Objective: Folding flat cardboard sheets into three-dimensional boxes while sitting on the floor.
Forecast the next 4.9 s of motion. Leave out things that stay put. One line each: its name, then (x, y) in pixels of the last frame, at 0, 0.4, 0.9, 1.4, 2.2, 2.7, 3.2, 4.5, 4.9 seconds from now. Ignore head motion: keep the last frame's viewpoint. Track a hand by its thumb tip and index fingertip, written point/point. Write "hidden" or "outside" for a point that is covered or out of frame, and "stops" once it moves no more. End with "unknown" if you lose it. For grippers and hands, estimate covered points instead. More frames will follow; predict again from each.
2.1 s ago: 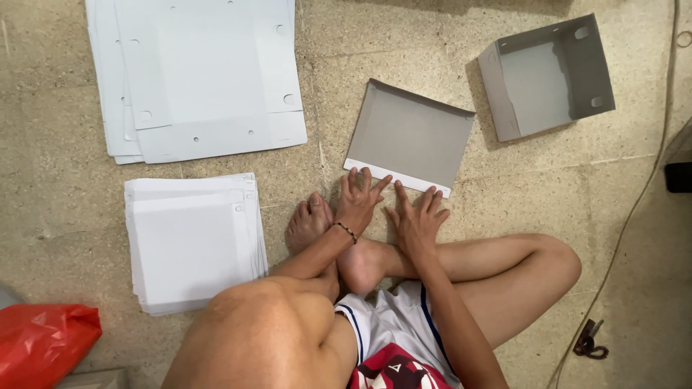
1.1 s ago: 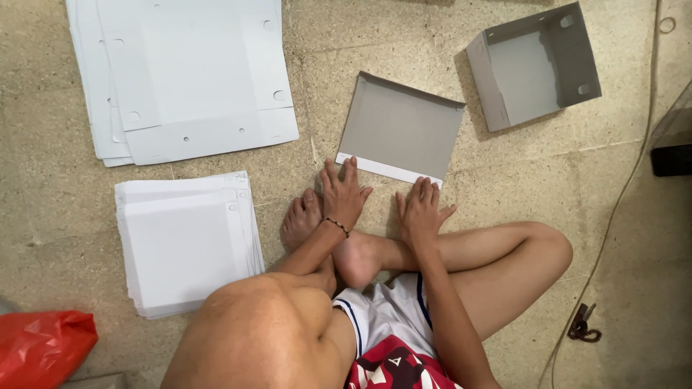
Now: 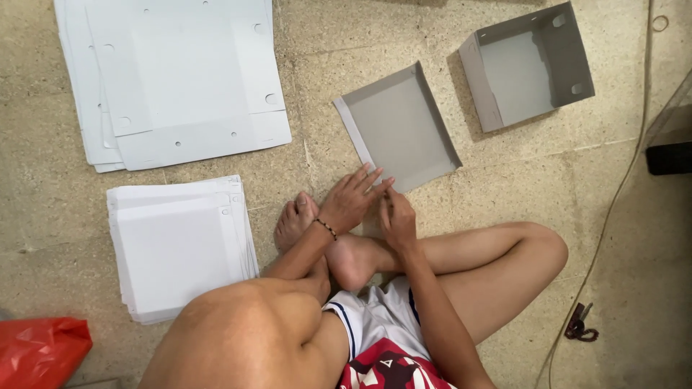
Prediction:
shallow gray and white cardboard lid: (398, 129) (405, 127) (385, 111) (382, 110) (383, 115) (384, 113) (384, 106) (380, 103) (384, 108)
left hand: (371, 197)/(392, 179) (374, 202)/(392, 180) (348, 181)/(350, 158) (328, 158)/(332, 139) (334, 157)/(333, 151) (345, 168)/(332, 150) (342, 148)/(330, 140) (378, 151)/(348, 144) (370, 150)/(345, 143)
right hand: (383, 199)/(385, 186) (412, 188)/(417, 170) (431, 181)/(433, 160) (413, 175)/(425, 170) (421, 165)/(426, 165) (412, 177)/(422, 164) (410, 153)/(422, 154) (379, 152)/(413, 153) (396, 163)/(418, 161)

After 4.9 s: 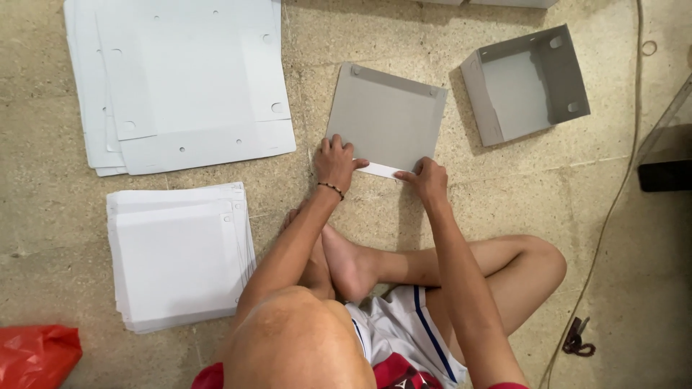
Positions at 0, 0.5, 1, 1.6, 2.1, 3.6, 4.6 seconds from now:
shallow gray and white cardboard lid: (385, 122) (383, 119) (387, 119) (385, 119) (384, 118) (381, 132) (401, 144)
left hand: (370, 162)/(345, 155) (366, 157)/(349, 158) (367, 157)/(350, 158) (364, 157)/(347, 159) (366, 158)/(348, 159) (372, 162)/(356, 143) (358, 196)/(358, 170)
right hand: (395, 176)/(416, 175) (389, 169)/(411, 175) (395, 172)/(413, 175) (390, 171)/(410, 175) (390, 169)/(409, 174) (369, 189)/(388, 197) (431, 210)/(443, 178)

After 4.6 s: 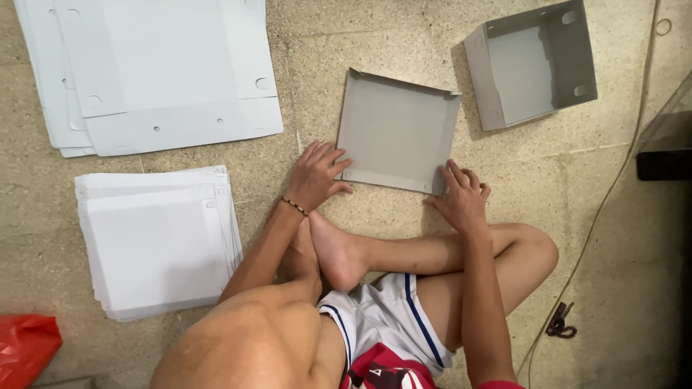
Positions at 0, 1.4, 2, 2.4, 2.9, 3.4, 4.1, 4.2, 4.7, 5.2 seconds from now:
left hand: (350, 189)/(351, 161) (336, 163)/(337, 163) (355, 190)/(341, 168) (357, 172)/(339, 170) (356, 166)/(342, 158) (360, 177)/(359, 170) (380, 166)/(359, 160) (380, 165)/(358, 159) (379, 166)/(353, 161) (385, 171)/(355, 162)
right hand: (428, 202)/(441, 169) (440, 177)/(446, 181) (430, 197)/(443, 180) (432, 183)/(442, 185) (428, 180)/(444, 179) (423, 177)/(434, 182) (412, 178)/(432, 179) (412, 176)/(433, 177) (399, 175)/(428, 176) (394, 169)/(431, 175)

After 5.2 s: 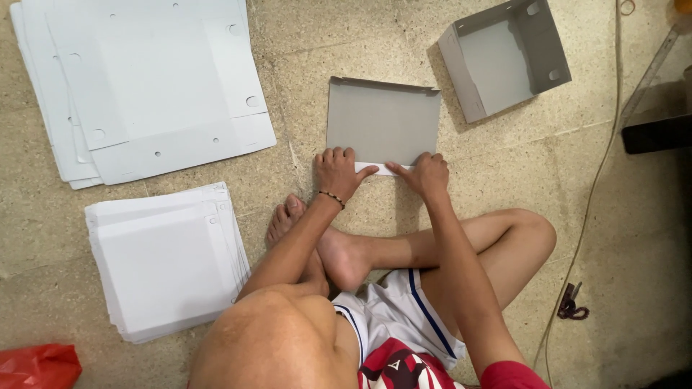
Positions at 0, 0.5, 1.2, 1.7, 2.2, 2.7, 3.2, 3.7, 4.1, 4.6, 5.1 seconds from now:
shallow gray and white cardboard lid: (383, 128) (380, 129) (380, 127) (383, 128) (384, 129) (385, 129) (378, 119) (390, 113) (385, 110) (388, 117) (387, 119)
left hand: (377, 168)/(347, 163) (375, 167)/(346, 163) (375, 165)/(345, 161) (373, 162)/(347, 164) (369, 163)/(346, 165) (370, 166)/(346, 167) (389, 188)/(394, 170) (377, 190)/(367, 174) (344, 168)/(349, 162) (329, 158)/(337, 155) (332, 156)/(336, 156)
right hand: (386, 165)/(423, 168) (389, 165)/(417, 170) (390, 161)/(418, 169) (396, 167)/(422, 172) (401, 171)/(424, 176) (401, 171)/(427, 169) (386, 188)/(383, 182) (437, 162)/(451, 148) (422, 175)/(419, 162) (410, 184)/(410, 178) (408, 173)/(413, 173)

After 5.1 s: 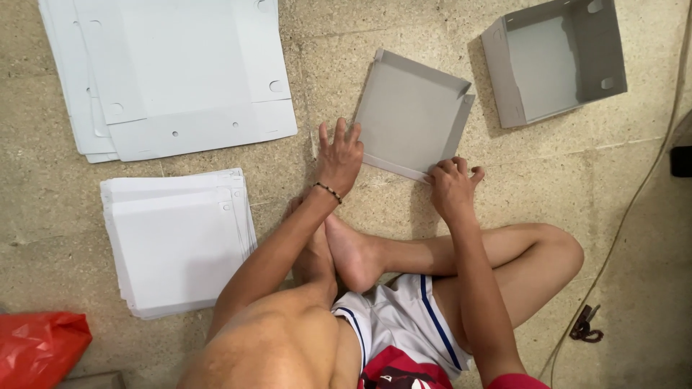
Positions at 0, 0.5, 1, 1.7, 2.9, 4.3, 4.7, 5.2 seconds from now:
shallow gray and white cardboard lid: (412, 117) (409, 117) (412, 118) (410, 124) (410, 125) (388, 136) (357, 131) (360, 125)
left hand: (349, 149)/(353, 150) (358, 158)/(362, 162) (383, 194)/(393, 166) (383, 196)/(390, 167) (385, 197)/(376, 162) (393, 192)/(384, 158) (398, 208)/(384, 176) (392, 211)/(385, 171)
right hand: (427, 176)/(432, 176) (424, 179)/(430, 178) (400, 193)/(401, 168) (389, 198)/(402, 167) (402, 197)/(416, 173) (387, 209)/(391, 187) (419, 173)/(408, 150) (420, 188)/(422, 172)

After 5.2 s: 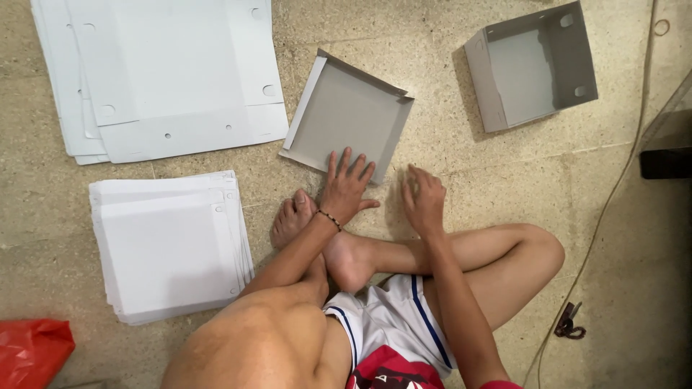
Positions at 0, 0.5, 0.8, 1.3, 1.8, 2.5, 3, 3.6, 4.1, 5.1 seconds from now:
shallow gray and white cardboard lid: (347, 120) (367, 131) (400, 138) (406, 146) (408, 143) (403, 147) (405, 146) (402, 146) (407, 146) (399, 140)
left hand: (379, 204)/(372, 165) (370, 205)/(366, 186) (364, 194)/(366, 184) (360, 187)/(360, 167) (359, 179)/(357, 179) (356, 181)/(360, 179) (377, 203)/(390, 182) (382, 208)/(393, 179) (384, 208)/(371, 174) (377, 204)/(363, 169)
right hand: (405, 181)/(407, 166) (434, 143)/(436, 139) (446, 185)/(449, 183) (429, 214)/(430, 201) (432, 201)/(429, 199) (427, 196)/(428, 196) (396, 214)/(397, 188) (401, 218)/(402, 183) (409, 215)/(418, 187) (402, 217)/(412, 187)

